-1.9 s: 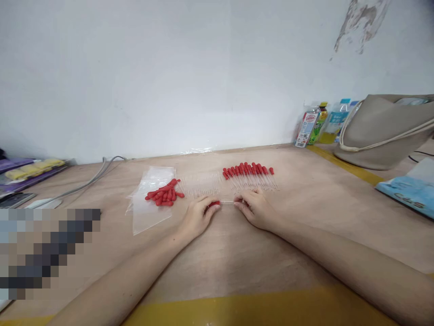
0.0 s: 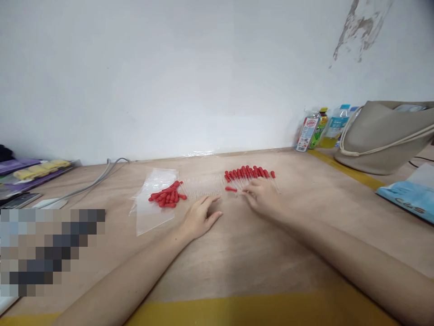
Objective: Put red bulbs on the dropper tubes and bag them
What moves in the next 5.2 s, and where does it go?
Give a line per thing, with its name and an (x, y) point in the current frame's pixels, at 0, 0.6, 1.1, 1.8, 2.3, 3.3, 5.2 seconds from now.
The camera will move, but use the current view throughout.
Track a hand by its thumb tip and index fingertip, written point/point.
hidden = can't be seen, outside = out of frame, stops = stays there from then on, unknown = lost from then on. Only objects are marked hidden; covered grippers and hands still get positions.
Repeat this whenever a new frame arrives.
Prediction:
clear dropper tube: hidden hidden hidden (227, 202) (229, 208) (230, 204) (253, 190)
left hand: (221, 212)/(222, 199) (221, 212)/(224, 212) (221, 212)/(224, 212) (182, 197)/(186, 198) (188, 194)/(193, 195) (221, 206)/(224, 205) (221, 214)/(227, 209)
right hand: (244, 192)/(244, 195) (236, 177)/(242, 179) (224, 180)/(227, 181) (237, 202)/(240, 203) (235, 209)/(235, 212) (237, 208)/(232, 206) (250, 181)/(251, 188)

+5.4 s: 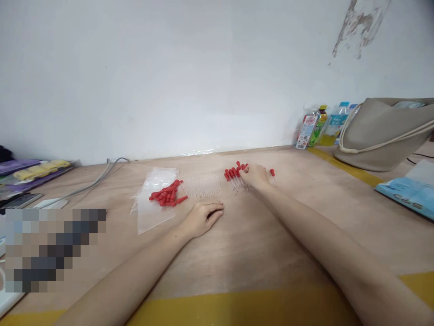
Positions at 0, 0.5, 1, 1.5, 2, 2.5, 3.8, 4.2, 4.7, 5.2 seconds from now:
pile of red rubber bulbs: (167, 194) (167, 194) (171, 192) (186, 191) (190, 193) (182, 193) stops
stack of clear plastic bags: (155, 200) (155, 200) (151, 190) (163, 188) (162, 189) (162, 194) stops
left hand: (222, 212)/(228, 209) (222, 212)/(227, 209) (179, 185)/(175, 183) (193, 184)/(192, 182) (200, 185)/(195, 184) (203, 198)/(196, 197) (216, 213)/(215, 214) (219, 212)/(221, 207) (218, 208)/(220, 208) (222, 215)/(225, 214)
right hand: (243, 171)/(245, 177) (224, 177)/(225, 181) (213, 189)/(215, 189) (226, 189)/(225, 191) (227, 188)/(225, 187) (229, 188)/(226, 185) (242, 206)/(246, 200) (238, 211)/(242, 211) (235, 212)/(233, 211) (236, 210)/(234, 211)

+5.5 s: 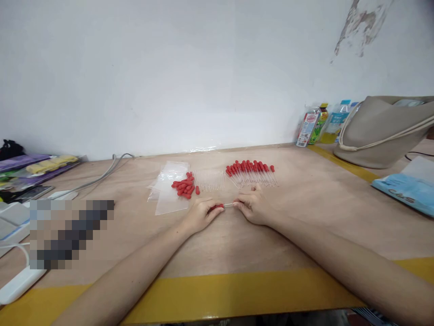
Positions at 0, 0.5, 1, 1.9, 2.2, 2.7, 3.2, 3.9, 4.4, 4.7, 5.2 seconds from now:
left hand: (223, 208)/(224, 207) (225, 211)/(227, 210) (223, 207)/(226, 203) (217, 205)/(219, 206) (217, 206)/(219, 206) (193, 183)/(195, 184) (197, 178)/(198, 179) (214, 194)/(212, 189) (217, 196)/(219, 193) (218, 199)/(222, 198) (221, 199)/(223, 200)
right hand: (234, 202)/(235, 207) (234, 204)/(237, 213) (232, 204)/(234, 210) (235, 172)/(239, 176) (227, 178)/(232, 182) (228, 182)/(230, 184) (231, 194)/(227, 193) (231, 195)/(231, 196) (230, 199)/(232, 201) (230, 198)/(228, 201) (233, 197)/(229, 200)

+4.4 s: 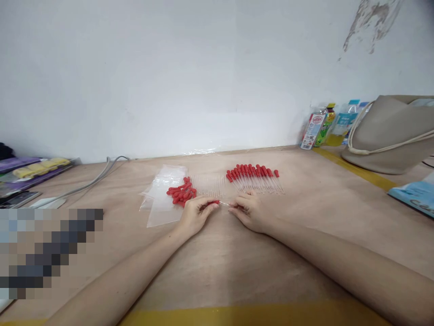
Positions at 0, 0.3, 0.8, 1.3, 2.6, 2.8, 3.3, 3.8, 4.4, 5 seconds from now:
red rubber bulb: (214, 202) (216, 207) (216, 209) (219, 210) hidden hidden hidden hidden hidden hidden
left hand: (217, 205)/(220, 202) (219, 208)/(223, 207) (221, 209)/(224, 209) (224, 212)/(226, 210) (216, 209)/(220, 211) (216, 209)/(220, 211) (216, 208)/(220, 211) (202, 196)/(200, 194) (187, 190)/(182, 195) (217, 211)/(218, 212)
right hand: (231, 209)/(234, 211) (232, 208)/(230, 211) (235, 206)/(231, 209) (231, 208)/(234, 214) (236, 176)/(240, 180) (234, 176)/(239, 180) (225, 185)/(227, 182) (226, 182)/(229, 184) (240, 200)/(233, 195) (243, 196)/(236, 190)

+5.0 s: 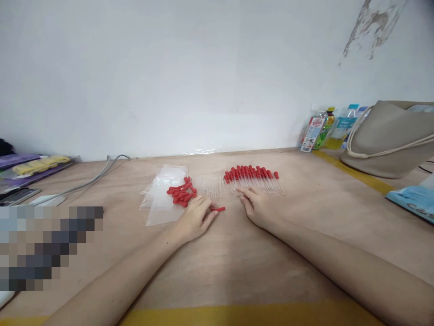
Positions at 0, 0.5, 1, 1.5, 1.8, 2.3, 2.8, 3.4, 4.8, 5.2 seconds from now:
clear dropper tube: (237, 191) (230, 201) (228, 204) (230, 210) (229, 210) (228, 214) (230, 206) (238, 187) hidden hidden
left hand: (217, 211)/(218, 212) (218, 206)/(222, 205) (218, 205)/(220, 204) (221, 212)/(224, 212) (222, 215)/(224, 213) (223, 217)/(224, 214) (217, 211)/(218, 197) (217, 211)/(220, 211) (197, 193)/(196, 194) (196, 189)/(193, 193)
right hand: (243, 197)/(236, 190) (236, 204)/(231, 201) (235, 207)/(228, 204) (235, 210)/(228, 208) (236, 211)/(230, 210) (231, 213)/(233, 217) (235, 207)/(230, 210) (236, 178)/(236, 176) (234, 202)/(237, 205) (232, 208)/(232, 210)

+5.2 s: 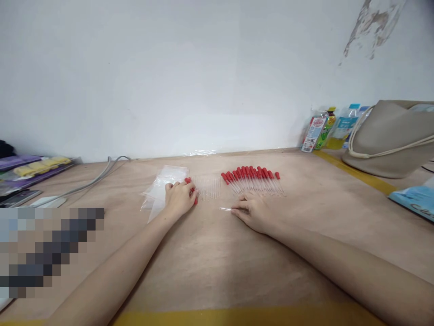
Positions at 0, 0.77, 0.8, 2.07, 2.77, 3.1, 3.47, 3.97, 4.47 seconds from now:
clear dropper tube: (227, 209) (233, 203) (232, 203) (231, 209) (230, 210) (241, 190) (238, 186) hidden hidden
left hand: (197, 190)/(194, 194) (219, 210)/(222, 210) (219, 209)/(221, 209) (224, 213)/(226, 212) (225, 213)/(226, 210) (223, 214)/(226, 204) (226, 217)/(232, 211) (225, 217)/(232, 212) (199, 197)/(194, 193)
right hand: (233, 210)/(234, 211) (240, 205)/(233, 203) (239, 205)/(233, 204) (237, 210)/(229, 209) (232, 210)/(231, 215) (245, 191)/(242, 191) (237, 176)/(238, 181) (231, 177)/(238, 181) (222, 186)/(225, 192)

